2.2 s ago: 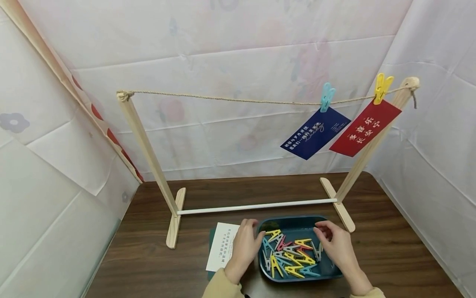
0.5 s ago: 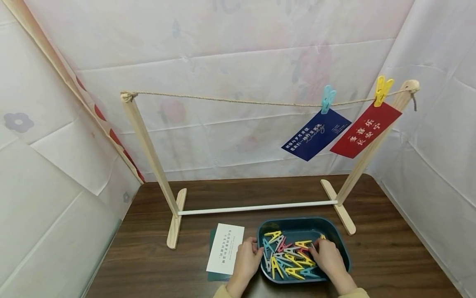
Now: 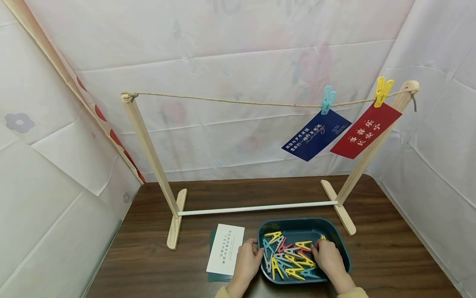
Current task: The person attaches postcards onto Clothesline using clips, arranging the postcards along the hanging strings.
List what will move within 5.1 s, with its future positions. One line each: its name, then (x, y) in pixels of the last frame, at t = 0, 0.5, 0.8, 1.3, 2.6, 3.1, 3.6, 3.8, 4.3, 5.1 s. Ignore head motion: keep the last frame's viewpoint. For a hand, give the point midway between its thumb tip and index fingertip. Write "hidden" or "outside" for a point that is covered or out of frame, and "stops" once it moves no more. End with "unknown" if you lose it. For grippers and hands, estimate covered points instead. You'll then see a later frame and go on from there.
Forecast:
gray clothespin: (316, 251) (316, 250) (316, 249) (313, 247) (299, 240) (297, 237) (294, 236) (293, 237) (289, 237) (285, 237)
left hand: (255, 247) (255, 248) (255, 247) (255, 247) (254, 242) (266, 241) (277, 242) stops
right hand: (308, 253) (311, 255) (313, 258) (310, 251) (298, 238) (297, 236) (296, 238) (293, 238) stops

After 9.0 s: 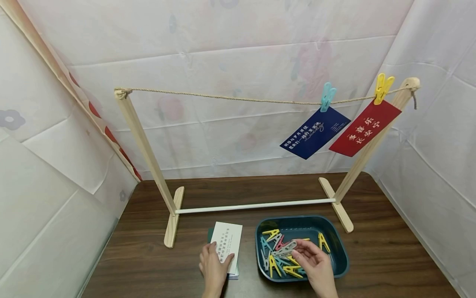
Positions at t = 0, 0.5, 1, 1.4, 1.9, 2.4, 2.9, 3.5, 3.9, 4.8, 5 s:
white postcard: (225, 248) (225, 248) (225, 247) (224, 247) (224, 247) (225, 249) (227, 247) (237, 235) (240, 224) (244, 207) (245, 203)
gray clothespin: (286, 248) (287, 249) (287, 249) (287, 248) (288, 248) (291, 245) (293, 238) (294, 229) (293, 220) (291, 194) (292, 188)
left hand: (218, 251) (214, 251) (213, 253) (209, 254) (207, 252) (206, 251) (210, 246) (216, 237) (217, 228) (220, 211) (221, 206)
right hand: (287, 247) (288, 248) (287, 247) (287, 247) (290, 247) (294, 246) (294, 238) (294, 228) (292, 219) (290, 195) (291, 187)

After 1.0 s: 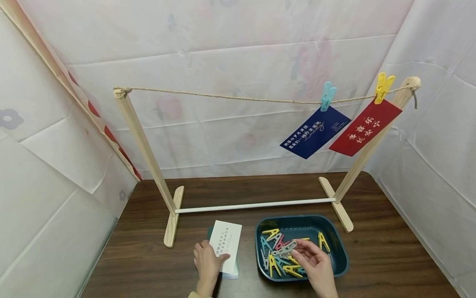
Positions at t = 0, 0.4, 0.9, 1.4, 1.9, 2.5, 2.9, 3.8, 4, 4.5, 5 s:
white postcard: (225, 247) (224, 246) (224, 247) (225, 249) (227, 247) (237, 235) (240, 224) (244, 207) (245, 203) (248, 190) (253, 175)
gray clothespin: (286, 248) (286, 248) (288, 248) (290, 245) (293, 238) (294, 229) (293, 219) (291, 194) (292, 187) (295, 170) (298, 150)
left hand: (213, 253) (209, 253) (207, 252) (206, 250) (210, 246) (216, 236) (217, 227) (220, 210) (221, 206) (224, 193) (229, 177)
right hand: (287, 247) (287, 247) (290, 246) (294, 245) (294, 238) (294, 228) (292, 219) (290, 194) (291, 187) (294, 170) (298, 146)

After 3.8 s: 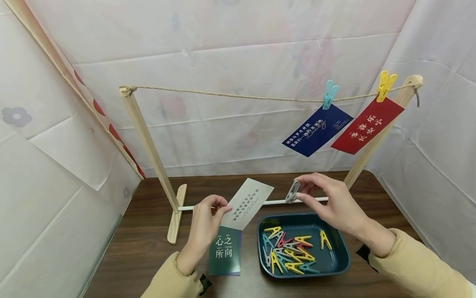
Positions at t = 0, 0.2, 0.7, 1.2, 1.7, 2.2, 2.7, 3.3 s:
white postcard: (246, 204) (248, 199) (251, 187) (255, 172) (258, 160) (262, 150) (267, 143) (271, 137)
gray clothespin: (293, 191) (294, 185) (297, 168) (300, 147) (298, 133) (297, 121) (296, 107) (295, 98)
left hand: (223, 207) (223, 202) (227, 190) (231, 175) (235, 163) (240, 153) (244, 145) (246, 139)
right hand: (292, 192) (293, 184) (296, 167) (300, 143) (298, 128) (295, 115) (294, 101) (293, 92)

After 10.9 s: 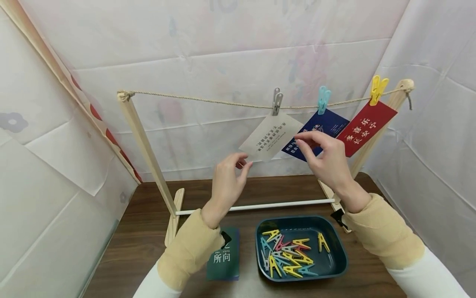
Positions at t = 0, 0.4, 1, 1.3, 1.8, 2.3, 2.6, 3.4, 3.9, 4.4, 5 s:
left hand: (244, 160) (246, 177) (250, 198) (251, 206) (255, 222) (255, 232) (255, 235) (253, 242) (253, 244) stops
right hand: (291, 140) (290, 161) (289, 186) (288, 196) (287, 209) (285, 220) (282, 224) (276, 233) (274, 237) (275, 238) (274, 242)

